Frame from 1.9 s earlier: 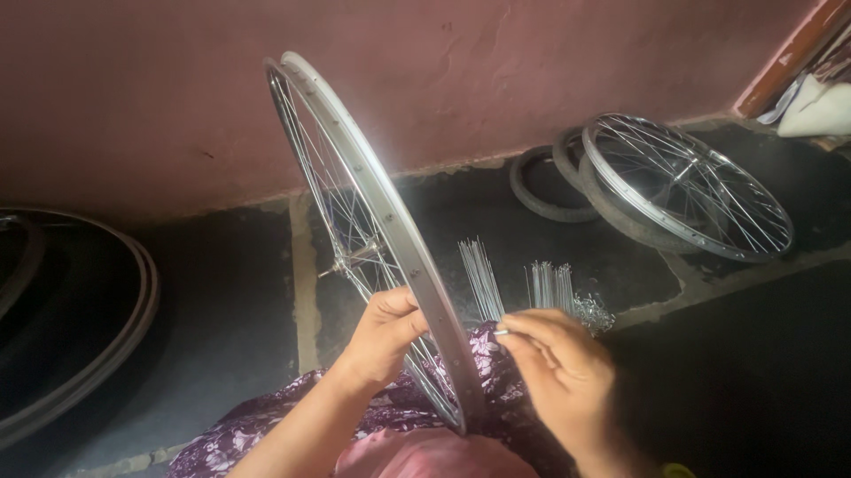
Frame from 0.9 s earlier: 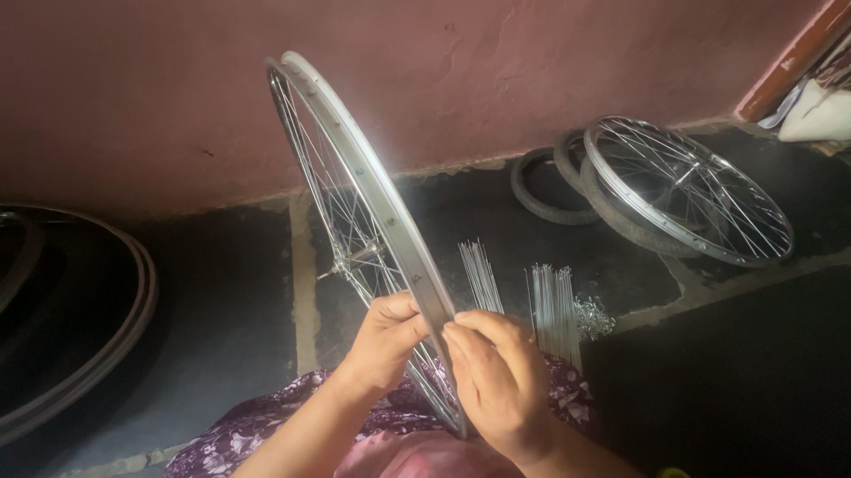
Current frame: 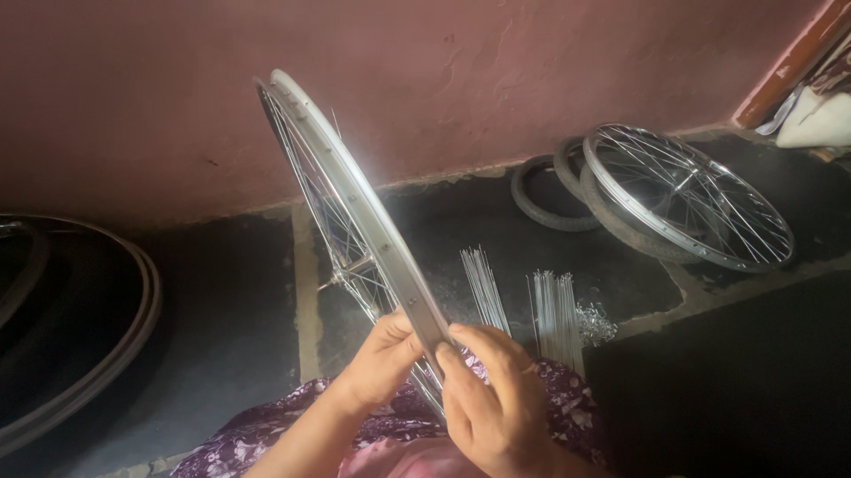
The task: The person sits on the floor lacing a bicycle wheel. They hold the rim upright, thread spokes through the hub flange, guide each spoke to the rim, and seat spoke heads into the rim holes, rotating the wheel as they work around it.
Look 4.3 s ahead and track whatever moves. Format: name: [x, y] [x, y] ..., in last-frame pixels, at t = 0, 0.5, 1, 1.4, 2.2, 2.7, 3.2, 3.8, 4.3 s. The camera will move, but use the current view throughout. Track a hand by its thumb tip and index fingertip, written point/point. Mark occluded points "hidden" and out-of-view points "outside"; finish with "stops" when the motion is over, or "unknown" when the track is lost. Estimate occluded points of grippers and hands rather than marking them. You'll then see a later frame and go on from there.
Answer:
partly laced silver bicycle wheel: [362, 262] [362, 263] [365, 262] [365, 260] [365, 255] [301, 247] [319, 251] [312, 244] [330, 241]
left hand: [431, 338]/[449, 337] [437, 338]/[455, 339] [435, 340]/[450, 342] [437, 333]/[453, 344] [430, 324]/[450, 326] [261, 350]/[249, 306] [232, 369]/[243, 316] [252, 364]/[254, 319] [284, 380]/[288, 338]
right hand: [449, 367]/[443, 342] [461, 377]/[452, 347] [449, 416]/[491, 352] [447, 411]/[481, 349] [431, 407]/[464, 344] [360, 366]/[348, 327] [393, 211]/[414, 196] [326, 271]/[286, 251] [331, 251]/[341, 246]

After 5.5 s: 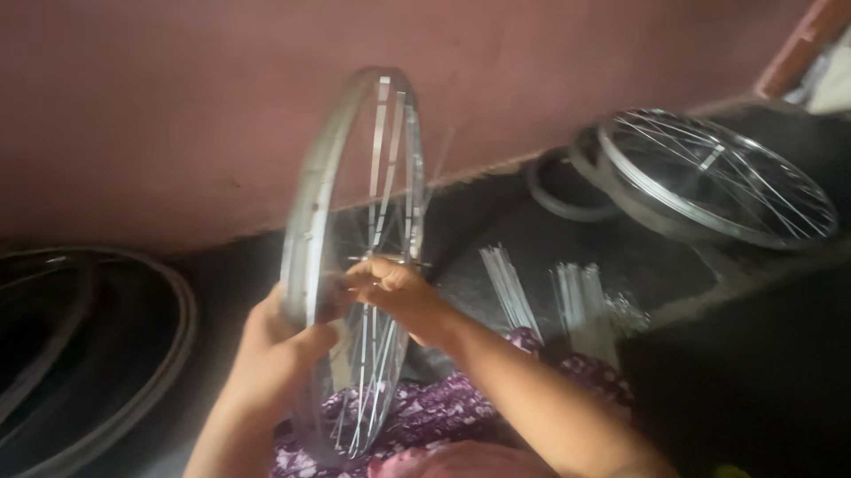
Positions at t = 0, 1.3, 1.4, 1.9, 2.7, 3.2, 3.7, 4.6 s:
partly laced silver bicycle wheel: [362, 259] [343, 248] [342, 247] [354, 246] [389, 269] [396, 263] [396, 265] [403, 262]
left hand: [330, 332]/[340, 284] [272, 348]/[275, 283] [270, 351]/[275, 286] [330, 352]/[336, 285] [454, 368]/[479, 347] [472, 341]/[483, 343] [470, 353]/[481, 349] [485, 345]/[494, 345]
right hand: [353, 294]/[343, 284] [628, 323]/[634, 321] [630, 322]/[636, 321] [612, 368]/[613, 352] [489, 453]/[486, 446] [489, 449]/[486, 444] [501, 473]/[502, 466] [507, 356]/[508, 342]

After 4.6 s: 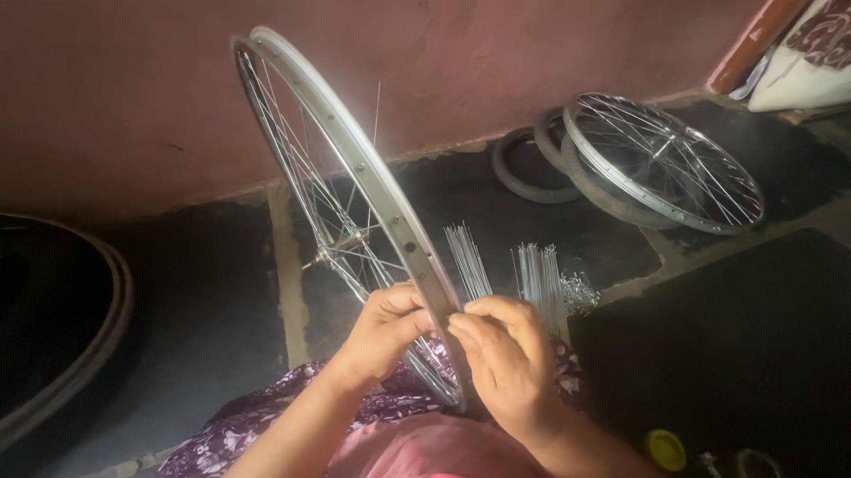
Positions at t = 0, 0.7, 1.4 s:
partly laced silver bicycle wheel: [352, 231] [335, 230] [353, 230]

